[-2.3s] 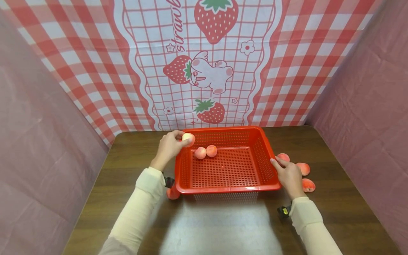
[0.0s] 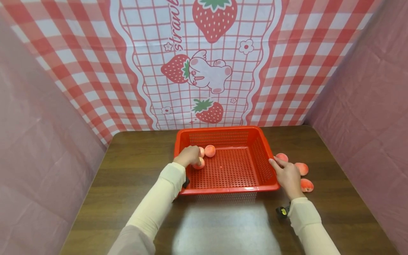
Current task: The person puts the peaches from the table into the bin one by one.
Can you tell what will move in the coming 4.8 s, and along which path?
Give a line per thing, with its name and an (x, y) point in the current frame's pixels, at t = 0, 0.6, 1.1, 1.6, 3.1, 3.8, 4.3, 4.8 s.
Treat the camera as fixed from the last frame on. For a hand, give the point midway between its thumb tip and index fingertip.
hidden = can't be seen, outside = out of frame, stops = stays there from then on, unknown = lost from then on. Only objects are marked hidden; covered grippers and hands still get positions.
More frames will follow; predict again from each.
left hand: (203, 163) (202, 164) (203, 164) (206, 162) (195, 152) (179, 154) (172, 166) (173, 177)

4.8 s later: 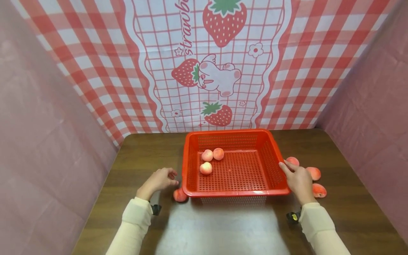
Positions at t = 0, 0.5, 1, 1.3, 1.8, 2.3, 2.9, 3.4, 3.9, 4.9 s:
rosy pink peach: (180, 195) (180, 195) (180, 195) (181, 196) (181, 196) (180, 193) (174, 183) (172, 176) (171, 171) (175, 155)
left hand: (182, 179) (184, 188) (184, 193) (184, 195) (184, 195) (183, 193) (178, 182) (175, 175) (174, 170) (177, 154)

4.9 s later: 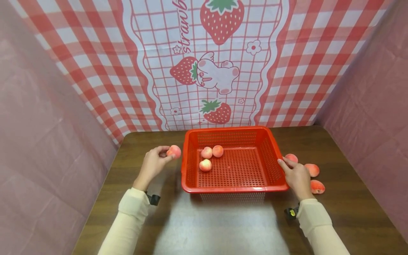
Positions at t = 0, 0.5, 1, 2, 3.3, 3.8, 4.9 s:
rosy pink peach: (174, 152) (182, 144) (193, 140) (204, 139) (214, 143) (217, 151) (219, 161)
left hand: (177, 151) (184, 144) (195, 139) (206, 138) (217, 141) (219, 149) (223, 159)

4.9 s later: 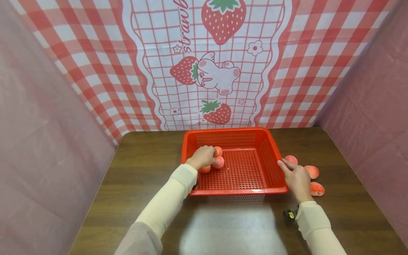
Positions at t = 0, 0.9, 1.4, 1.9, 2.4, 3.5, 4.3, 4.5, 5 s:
left hand: (222, 160) (221, 165) (220, 162) (220, 159) (217, 153) (189, 149) (191, 151) stops

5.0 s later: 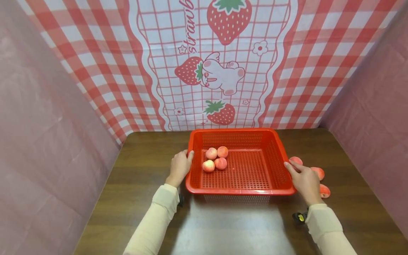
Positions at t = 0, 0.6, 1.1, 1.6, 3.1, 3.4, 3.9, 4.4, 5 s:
orange-pink peach: (317, 174) (317, 174) (317, 174) (317, 174) (314, 173) (314, 173) (314, 173) (314, 172) (315, 165)
right hand: (290, 160) (294, 162) (298, 161) (308, 160) (316, 170) (316, 170) (316, 170) (316, 169) (316, 162)

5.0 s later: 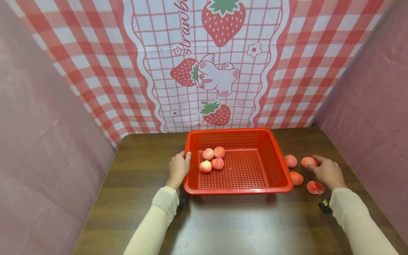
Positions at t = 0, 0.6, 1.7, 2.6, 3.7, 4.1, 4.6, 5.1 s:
orange-pink peach: (309, 163) (305, 152) (289, 137) (270, 136) (251, 144) (244, 147) (238, 153) (234, 152)
right hand: (310, 160) (306, 150) (291, 135) (273, 134) (254, 142) (246, 145) (239, 151) (236, 150)

